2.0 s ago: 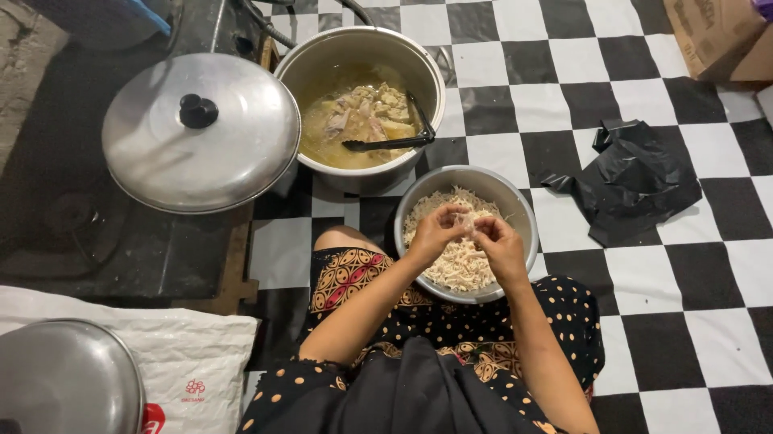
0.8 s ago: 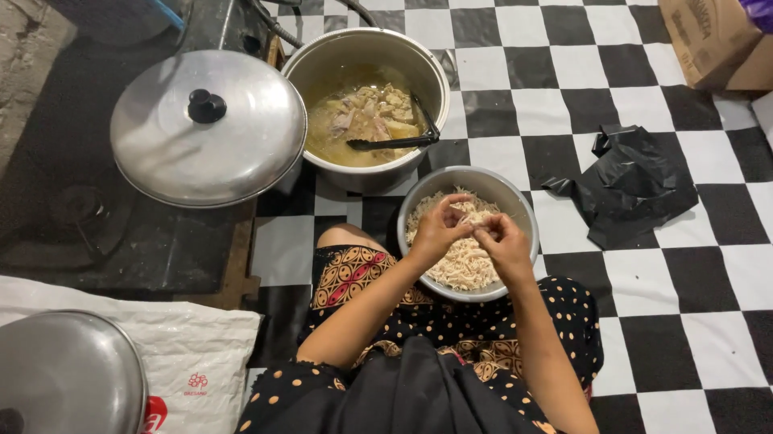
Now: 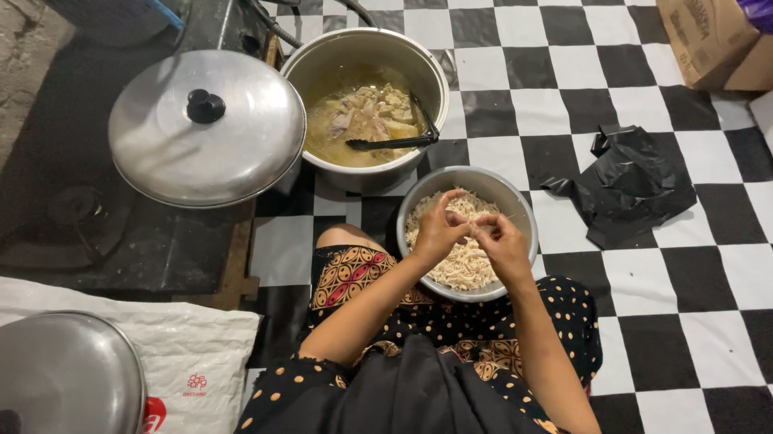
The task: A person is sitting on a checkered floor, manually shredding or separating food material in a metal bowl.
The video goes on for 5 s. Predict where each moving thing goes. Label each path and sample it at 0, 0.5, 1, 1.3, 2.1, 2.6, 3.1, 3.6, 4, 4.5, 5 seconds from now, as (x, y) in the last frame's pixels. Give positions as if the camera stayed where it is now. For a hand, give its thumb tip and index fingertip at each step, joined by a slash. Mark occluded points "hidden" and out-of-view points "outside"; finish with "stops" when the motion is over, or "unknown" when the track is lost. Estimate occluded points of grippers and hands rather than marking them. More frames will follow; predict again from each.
piece of cooked chicken: (471, 224) (476, 225) (480, 226) (485, 224) (476, 242) hidden hidden hidden hidden hidden hidden
left hand: (469, 226)/(463, 191) (471, 227)/(465, 190) (483, 230)/(473, 192) (480, 233)/(481, 195) (474, 247)/(476, 231) (451, 242)/(464, 229) (448, 249)/(449, 224) (461, 232)/(452, 203) (465, 234)/(454, 200) (467, 232)/(471, 206) (466, 234)/(471, 199)
right hand: (474, 233)/(476, 226) (479, 234)/(480, 225) (485, 228)/(489, 219) (498, 231)/(493, 221) (478, 248)/(481, 241) (494, 238)/(491, 230) (464, 253)/(463, 250) (484, 234)/(482, 225) (471, 231)/(474, 221) (485, 230)/(480, 225) (476, 233)/(474, 226)

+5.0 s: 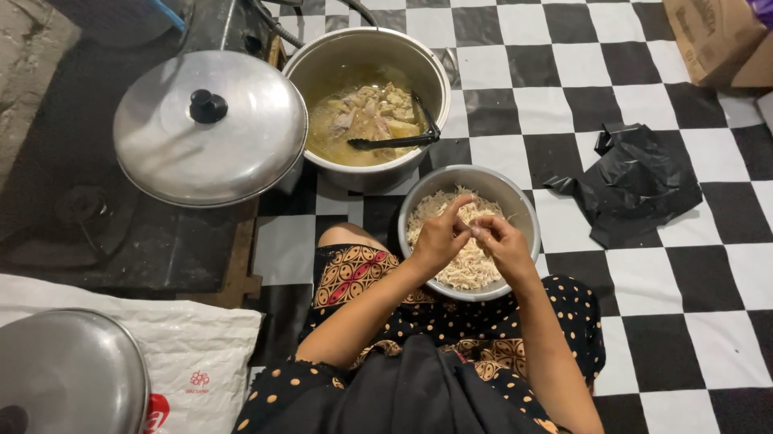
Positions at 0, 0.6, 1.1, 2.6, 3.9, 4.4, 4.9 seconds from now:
left hand: (466, 233)/(471, 198) (474, 233)/(466, 204) (472, 221)/(464, 201) (478, 226)/(478, 199) (474, 231)/(477, 197) (465, 237)/(470, 184) (470, 229)/(460, 177)
right hand: (476, 232)/(474, 225) (487, 218)/(495, 215) (493, 214)/(503, 214) (476, 232)/(481, 223) (482, 232)/(484, 223) (476, 235)/(477, 224) (497, 226)/(497, 209)

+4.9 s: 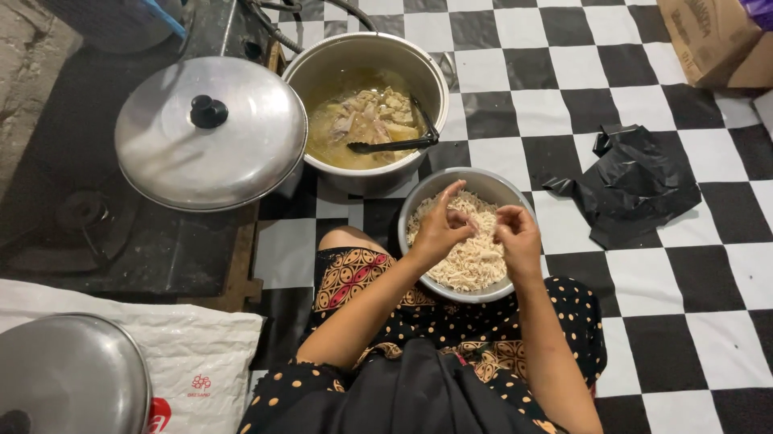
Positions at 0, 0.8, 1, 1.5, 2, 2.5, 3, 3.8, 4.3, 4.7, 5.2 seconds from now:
left hand: (472, 231)/(462, 179) (474, 229)/(465, 186) (475, 228)/(462, 184) (474, 229)/(461, 181) (474, 233)/(462, 181) (468, 240)/(475, 219) (473, 233)/(473, 225) (458, 229)/(464, 205) (478, 234)/(477, 212) (471, 227)/(467, 201) (473, 234)/(471, 201)
right hand: (498, 229)/(499, 212) (478, 233)/(482, 215) (497, 230)/(489, 223) (482, 234)/(483, 228) (480, 236)/(486, 226) (496, 238)/(495, 228) (487, 241)/(490, 238) (496, 233)/(498, 215) (480, 234)/(489, 222) (497, 229)/(498, 215) (474, 235)/(482, 219)

